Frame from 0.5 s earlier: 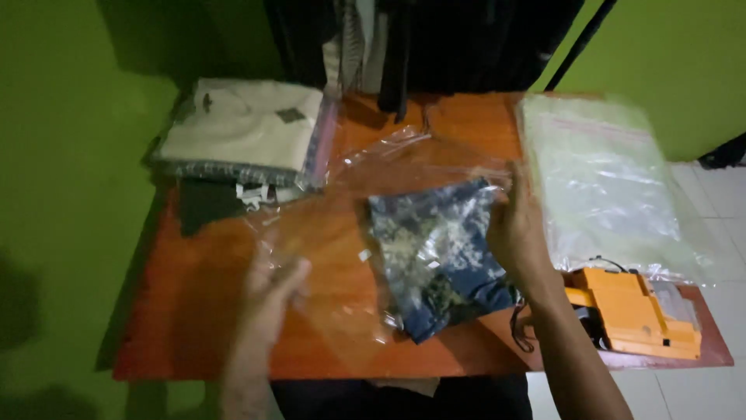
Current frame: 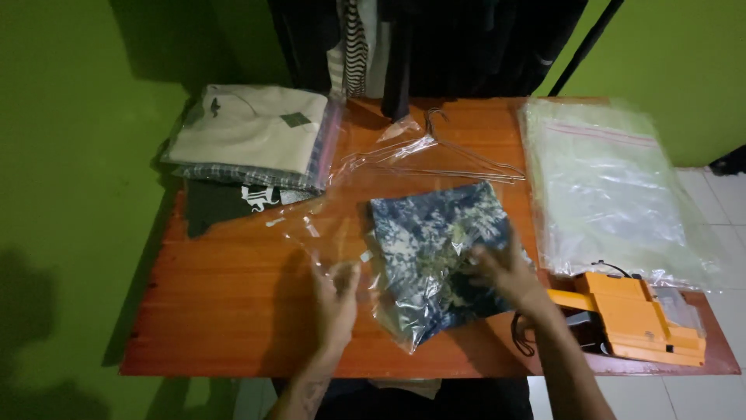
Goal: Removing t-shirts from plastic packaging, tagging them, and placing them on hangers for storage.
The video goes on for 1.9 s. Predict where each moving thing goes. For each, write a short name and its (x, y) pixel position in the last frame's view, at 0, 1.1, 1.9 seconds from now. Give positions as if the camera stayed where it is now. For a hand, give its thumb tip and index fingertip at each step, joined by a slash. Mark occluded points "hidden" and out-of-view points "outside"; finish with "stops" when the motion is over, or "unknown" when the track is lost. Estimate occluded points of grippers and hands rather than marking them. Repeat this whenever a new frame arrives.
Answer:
clear plastic bag: (402, 233) (437, 237) (464, 239)
left hand: (354, 267)/(313, 249) (352, 293)/(340, 264) (389, 263)/(387, 255)
right hand: (482, 252)/(515, 218) (507, 266)/(507, 239) (544, 242)/(550, 211)

